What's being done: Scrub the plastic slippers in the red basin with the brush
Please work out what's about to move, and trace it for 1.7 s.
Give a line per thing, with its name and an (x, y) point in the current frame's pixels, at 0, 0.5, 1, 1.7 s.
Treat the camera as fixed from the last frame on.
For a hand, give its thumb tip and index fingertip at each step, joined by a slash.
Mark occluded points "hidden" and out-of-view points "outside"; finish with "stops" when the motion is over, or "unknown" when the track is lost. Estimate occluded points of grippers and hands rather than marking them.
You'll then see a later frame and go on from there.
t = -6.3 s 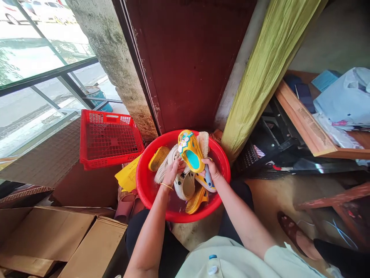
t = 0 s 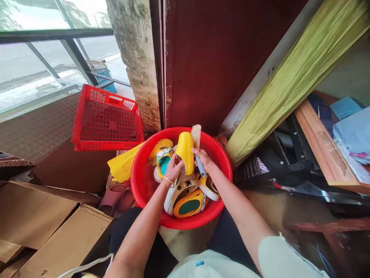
scrub brush with blue handle: (197, 147) (183, 162) (194, 161) (189, 151)
yellow clog with green charm: (185, 152) (184, 154) (183, 162) (182, 157)
left hand: (186, 161)/(184, 155) (175, 161)/(177, 157) (176, 162)/(177, 155) (183, 166)/(171, 148)
right hand: (191, 150)/(191, 154) (192, 176)/(191, 161) (199, 176)/(195, 164) (196, 167)/(191, 155)

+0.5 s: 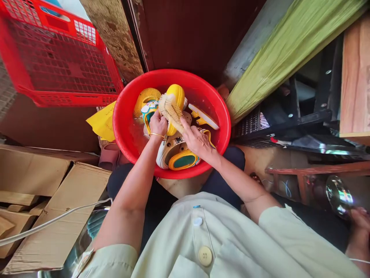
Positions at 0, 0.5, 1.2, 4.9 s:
scrub brush with blue handle: (172, 114) (187, 114) (180, 101) (199, 124)
yellow clog with green charm: (175, 106) (174, 116) (170, 108) (179, 97)
left hand: (165, 115)/(167, 111) (166, 116)/(166, 108) (173, 119)/(155, 96) (180, 120)/(168, 104)
right hand: (184, 131)/(183, 114) (193, 131)/(188, 118) (190, 121)/(183, 106) (193, 128)/(188, 115)

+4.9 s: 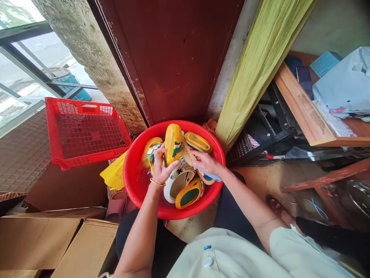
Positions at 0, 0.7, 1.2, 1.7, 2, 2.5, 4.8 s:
scrub brush with blue handle: (194, 160) (191, 159) (193, 140) (196, 139) (196, 142) (194, 142) (177, 156)
yellow clog with green charm: (173, 144) (164, 148) (159, 153) (162, 153) (157, 156) (153, 163) (151, 176)
yellow slide with blue insole: (206, 177) (206, 177) (206, 177) (206, 177) (206, 177) (206, 177) (168, 168)
left hand: (177, 161)/(167, 150) (161, 153)/(163, 152) (158, 152)/(155, 152) (165, 155)/(158, 154) (159, 155)/(154, 156) (144, 160)/(140, 156) (158, 156)/(160, 159)
right hand: (189, 164)/(184, 154) (192, 168)/(191, 153) (200, 150)/(200, 137) (199, 153)/(202, 137) (199, 155)/(204, 139) (200, 153)/(203, 137) (196, 163)/(185, 154)

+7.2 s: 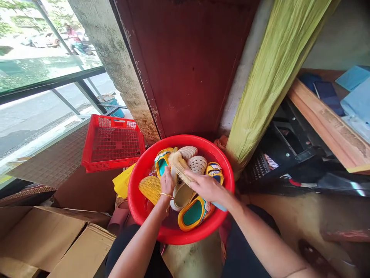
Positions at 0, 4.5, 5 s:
scrub brush with blue handle: (185, 173) (162, 184) (202, 145)
yellow slide with blue insole: (175, 166) hidden (162, 175)
right hand: (191, 185)/(183, 173) (188, 186)/(174, 179) (208, 161)/(207, 146)

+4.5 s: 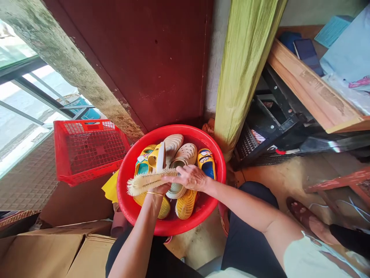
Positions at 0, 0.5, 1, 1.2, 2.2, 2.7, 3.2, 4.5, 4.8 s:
scrub brush with blue handle: (150, 181) (186, 132) (198, 136) (194, 137) (191, 139) (192, 139) (187, 141) (194, 148) (179, 180)
yellow clog with teal insole: (186, 203) (186, 203) (186, 203) (186, 203) (186, 203) (186, 203) (186, 203) (187, 182) (176, 175)
yellow slide with blue insole: hidden (151, 171) (158, 184) stops
beige perforated clog: (182, 168) (182, 168) (186, 164) (183, 164) (151, 150) (151, 153) (134, 153) (151, 161) (151, 161)
right hand: (179, 177)/(163, 174) (195, 148)/(192, 132) (200, 149)/(199, 136) (197, 151)/(195, 138) (194, 150)/(191, 139) (194, 151)/(191, 140) (189, 152)/(187, 142) (195, 156)/(194, 148) (192, 192)/(183, 180)

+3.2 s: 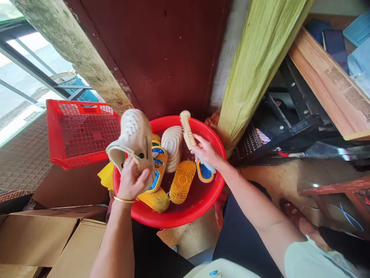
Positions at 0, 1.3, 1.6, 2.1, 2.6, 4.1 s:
scrub brush with blue handle: (190, 135) (197, 143) (178, 175) (176, 163) hidden (198, 161)
yellow clog with teal insole: (183, 181) (187, 178) (177, 169) (169, 173) (176, 175) (179, 175)
beige perforated clog: (133, 143) (146, 157) stops
left hand: (151, 168)/(146, 163) (186, 177)/(179, 173) (171, 166)/(171, 166) (163, 168)/(170, 168) (177, 179)/(169, 168) (180, 182)/(180, 178)
right hand: (191, 147)/(190, 135) (197, 151)/(196, 142) (191, 188)/(182, 175) (188, 182)/(179, 167) unknown

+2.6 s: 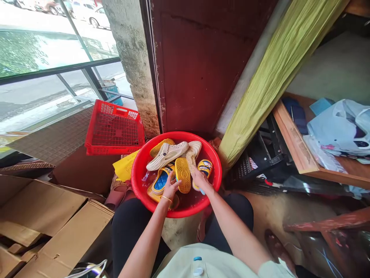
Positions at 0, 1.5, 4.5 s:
scrub brush with blue handle: hidden (199, 170) (180, 176)
left hand: (181, 180)/(174, 171) (183, 182)/(182, 180) unknown

